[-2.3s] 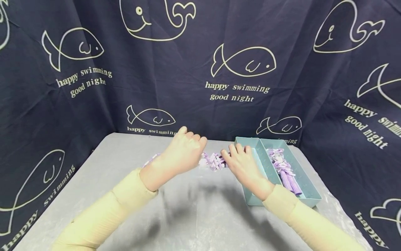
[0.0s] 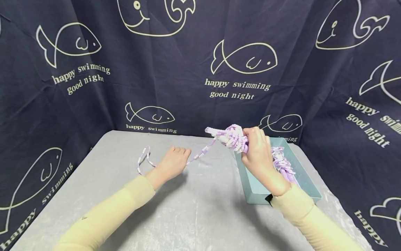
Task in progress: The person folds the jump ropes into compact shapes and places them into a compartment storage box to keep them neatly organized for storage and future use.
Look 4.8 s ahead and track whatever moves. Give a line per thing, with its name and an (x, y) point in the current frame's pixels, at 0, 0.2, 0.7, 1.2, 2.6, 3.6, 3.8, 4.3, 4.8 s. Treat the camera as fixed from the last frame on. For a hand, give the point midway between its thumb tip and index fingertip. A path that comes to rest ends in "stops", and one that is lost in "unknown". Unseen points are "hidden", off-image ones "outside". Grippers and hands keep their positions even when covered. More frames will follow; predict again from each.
purple and white beaded jump rope: (234, 139) (239, 132) (242, 128) (234, 135) (214, 174) (213, 187) (214, 187) (219, 173) (224, 149)
left hand: (189, 156) (192, 159) (202, 168) (212, 177) (205, 140) (201, 137) (197, 139) (198, 149) (204, 159)
right hand: (250, 140) (254, 137) (260, 134) (256, 137) (232, 161) (223, 168) (222, 169) (230, 162) (239, 151)

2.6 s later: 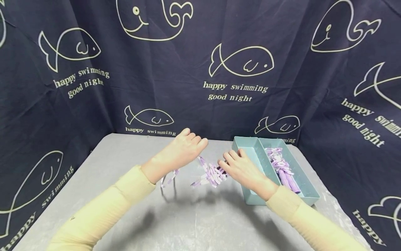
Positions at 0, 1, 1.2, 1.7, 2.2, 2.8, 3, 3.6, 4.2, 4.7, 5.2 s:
purple and white beaded jump rope: (213, 174) (212, 188) (212, 188) (217, 174) (222, 150) (234, 134) (236, 131) (228, 135) (218, 155) (207, 176) (205, 186)
left hand: (204, 141) (199, 138) (195, 140) (197, 150) (203, 160) (201, 172) (202, 178) (213, 183) (214, 166) (211, 155) (203, 147)
right hand: (230, 162) (222, 168) (221, 169) (228, 163) (237, 152) (248, 142) (252, 139) (248, 140) (236, 152) (224, 166) (220, 170)

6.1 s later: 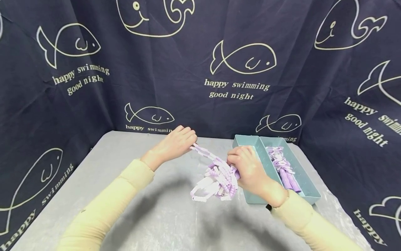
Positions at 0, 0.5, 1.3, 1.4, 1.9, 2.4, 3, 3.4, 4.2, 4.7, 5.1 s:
purple and white beaded jump rope: (222, 179) (231, 157) (238, 133) (237, 133) (224, 139) (219, 154) (212, 172) (213, 172) stops
left hand: (196, 143) (199, 147) (212, 165) (213, 169) (220, 177) (219, 171) (217, 163) (215, 161) stops
right hand: (233, 162) (240, 150) (251, 141) (251, 142) (245, 143) (235, 146) (227, 157) stops

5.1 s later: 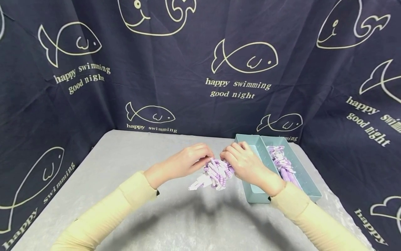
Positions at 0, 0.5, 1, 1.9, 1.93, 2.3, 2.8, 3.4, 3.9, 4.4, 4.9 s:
purple and white beaded jump rope: (217, 173) (217, 174) (219, 169) (216, 172) (216, 173) (217, 173) (221, 170) (220, 173) (221, 169) (243, 155) (258, 151)
left hand: (215, 161) (214, 159) (213, 157) (212, 156) (211, 156) (211, 157) (211, 166) (208, 162) (206, 151) (186, 149) (173, 158)
right hand: (230, 156) (229, 156) (232, 153) (228, 156) (228, 156) (228, 157) (235, 156) (234, 163) (239, 169) (259, 162) (267, 159)

